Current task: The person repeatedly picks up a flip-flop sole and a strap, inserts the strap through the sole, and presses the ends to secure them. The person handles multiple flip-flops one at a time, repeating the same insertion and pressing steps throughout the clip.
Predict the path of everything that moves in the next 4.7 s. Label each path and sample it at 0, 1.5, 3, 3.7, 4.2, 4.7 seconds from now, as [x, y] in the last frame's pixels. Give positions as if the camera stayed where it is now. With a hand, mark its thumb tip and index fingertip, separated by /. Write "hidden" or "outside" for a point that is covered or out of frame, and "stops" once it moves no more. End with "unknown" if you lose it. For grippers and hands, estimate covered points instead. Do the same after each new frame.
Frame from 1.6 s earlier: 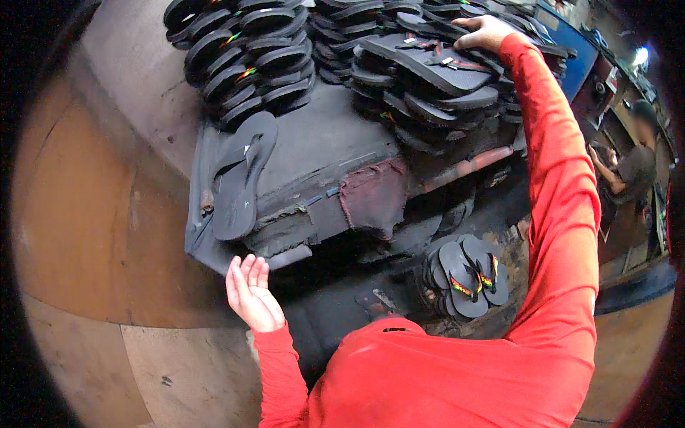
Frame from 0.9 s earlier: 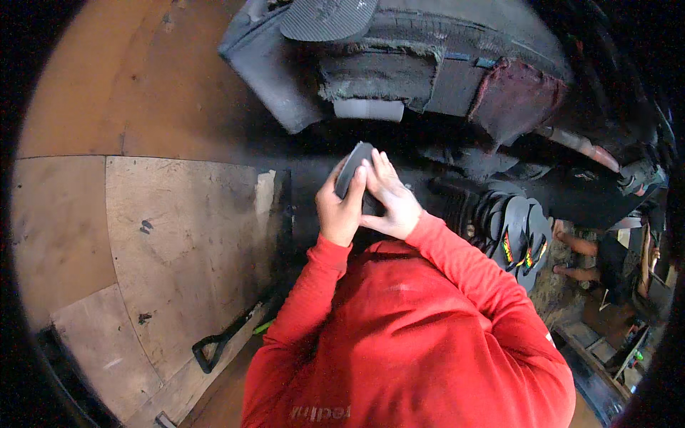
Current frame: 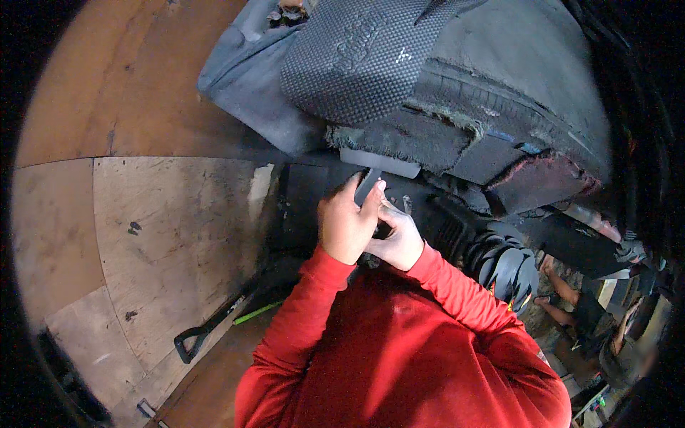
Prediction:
black flip-flop with black strap: [367, 193] [367, 216] [339, 217] [357, 206] [345, 212] [374, 202]
left hand: [380, 182]/[367, 178] [362, 239]/[348, 203] [339, 252]/[318, 214] [361, 231]/[351, 189] [353, 240]/[343, 197] [378, 205]/[373, 177]
right hand: [357, 237]/[358, 202] [362, 236]/[354, 226] [369, 176]/[356, 159] [369, 189]/[362, 178] [363, 179]/[347, 173] [389, 196]/[371, 198]

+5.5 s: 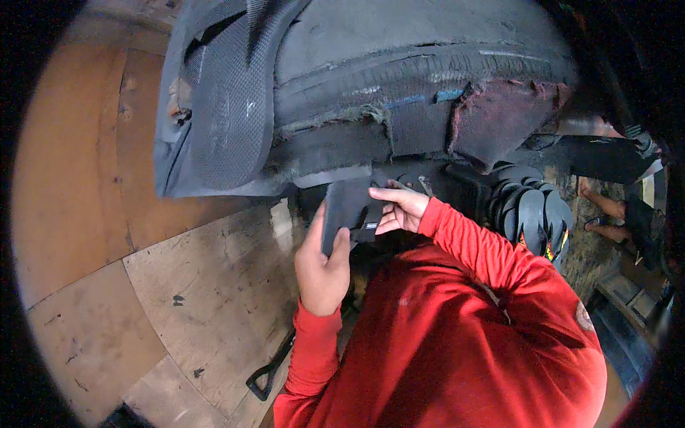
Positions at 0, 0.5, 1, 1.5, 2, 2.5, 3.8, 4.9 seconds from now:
black flip-flop with black strap: [351, 209] [344, 252] [333, 224] [368, 200] [346, 221] [353, 207] [368, 228] [349, 280]
left hand: [345, 227]/[329, 196] [334, 320]/[310, 292] [345, 256]/[311, 226] [355, 195]/[350, 184] [320, 265]/[303, 248] [354, 237]/[328, 202] [377, 193]/[365, 172] [347, 222]/[345, 210]
right hand: [373, 190]/[368, 191] [358, 220]/[373, 175] [341, 188]/[330, 180] [391, 195]/[382, 210] [373, 194]/[387, 178] [363, 176]/[356, 168] [369, 221]/[354, 186] [353, 257]/[337, 213]

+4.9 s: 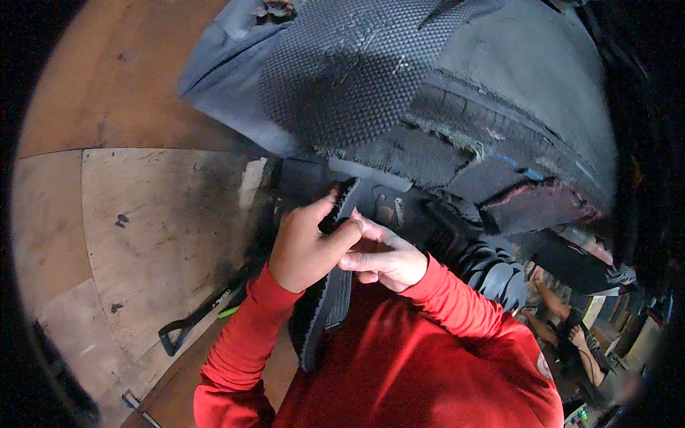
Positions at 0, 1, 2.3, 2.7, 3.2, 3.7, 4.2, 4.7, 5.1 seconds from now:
black flip-flop with black strap: [326, 280] [368, 201] [350, 212] [361, 196] [341, 223] [338, 260] [332, 200] [352, 200] [324, 242]
left hand: [351, 222]/[352, 208] [373, 209]/[360, 180] [332, 233]/[326, 209] [374, 201]/[366, 183] [333, 259]/[326, 228] [301, 327]/[288, 302] [344, 216]/[333, 185] [340, 206]/[339, 189] [279, 288]/[278, 263]
right hand: [344, 260]/[337, 205] [359, 211]/[365, 187] [383, 186]/[381, 173] [381, 182]/[375, 178] [370, 205]/[371, 177] [349, 255]/[389, 190] [353, 170]/[340, 157] [383, 189]/[397, 185] [351, 226]/[385, 189]

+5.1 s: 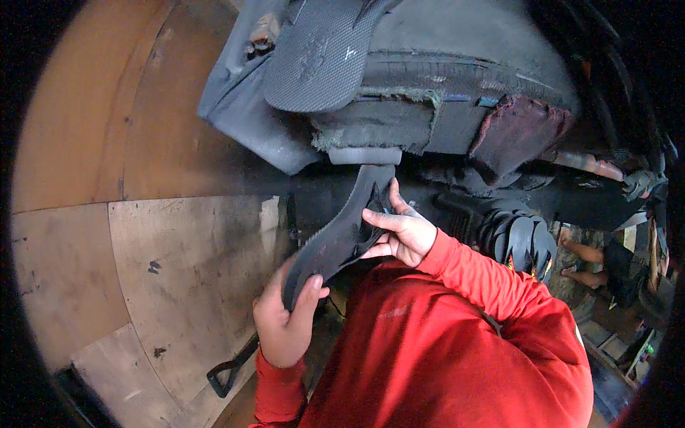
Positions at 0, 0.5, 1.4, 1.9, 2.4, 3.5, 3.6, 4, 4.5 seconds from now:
black flip-flop with black strap: [345, 233] [366, 227] [372, 237] [359, 217] [369, 235] [344, 247] [342, 259] [376, 223] [369, 200]
left hand: [313, 277]/[307, 257] [365, 240]/[348, 215] [381, 190]/[382, 169] [361, 225]/[350, 179] [380, 188]/[381, 172] [359, 206]/[346, 177] [358, 201]/[346, 176] [378, 199]/[378, 171] [371, 208]/[358, 182]
right hand: [366, 214]/[387, 180] [378, 235]/[378, 182] [374, 206]/[361, 181] [365, 248]/[359, 185] [374, 206]/[366, 181] [353, 255]/[340, 203] [353, 250]/[341, 199] [381, 225]/[375, 173] [376, 235]/[360, 205]

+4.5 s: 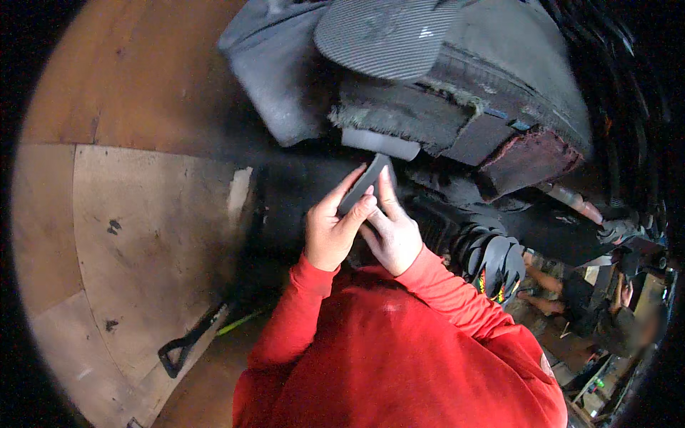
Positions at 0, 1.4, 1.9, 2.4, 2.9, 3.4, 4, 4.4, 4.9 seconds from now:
black flip-flop with black strap: [366, 190] [243, 252] [358, 185] [352, 223] [367, 198] [321, 203] [358, 216] [380, 201] [388, 183]
left hand: [370, 200]/[360, 169] [252, 286]/[271, 221] [340, 217]/[329, 180] [302, 265]/[301, 249] [362, 186]/[359, 169] [305, 253]/[288, 215] [369, 171]/[367, 160] [368, 181]/[368, 172] [339, 201]/[340, 183]
right hand: [363, 228]/[355, 194] [269, 339]/[234, 345] [404, 176]/[389, 170] [372, 193]/[361, 183] [399, 226]/[393, 231] [384, 169]/[363, 164] [387, 179]/[377, 172] [376, 194]/[382, 168] [381, 232]/[367, 206]

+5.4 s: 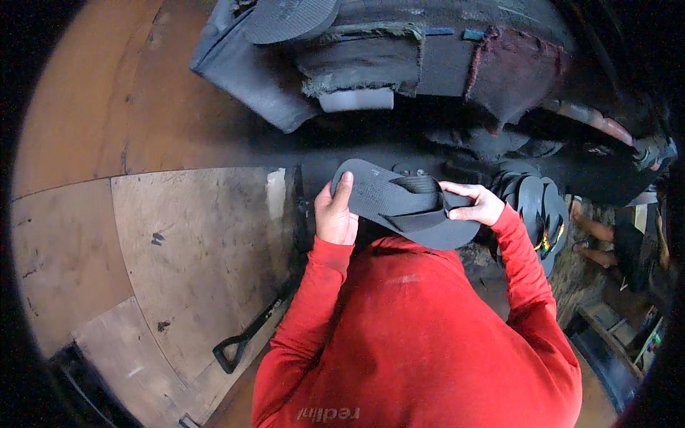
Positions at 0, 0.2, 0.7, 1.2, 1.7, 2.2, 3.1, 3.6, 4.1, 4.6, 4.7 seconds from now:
black flip-flop with black strap: [405, 205] [393, 185] [349, 154] [399, 142] [350, 147] [314, 193] [448, 75] [466, 73] [460, 95] [563, 224] [559, 237]
black flip-flop with black strap: [294, 17] [294, 17] [294, 17] [294, 17] [294, 17] [294, 17] [346, 70] [360, 70] [380, 42] [526, 249] [526, 228]
left hand: [344, 176]/[352, 168] [357, 163]/[361, 156] [356, 134]/[347, 126] [360, 146]/[354, 134] [308, 169]/[294, 154] [264, 288]/[230, 267] [360, 183]/[307, 133] [376, 184]/[316, 139] [448, 103]/[423, 92] [535, 235]/[546, 236] [539, 225]/[548, 233]
right hand: [450, 218]/[436, 188] [414, 223]/[417, 172] [349, 203]/[351, 158] [407, 171]/[379, 137] [372, 177]/[327, 148] [334, 249]/[278, 243] [442, 179]/[453, 139] [451, 178]/[468, 130] [432, 187]/[447, 151] [545, 305]/[534, 283] [532, 295]/[521, 274]

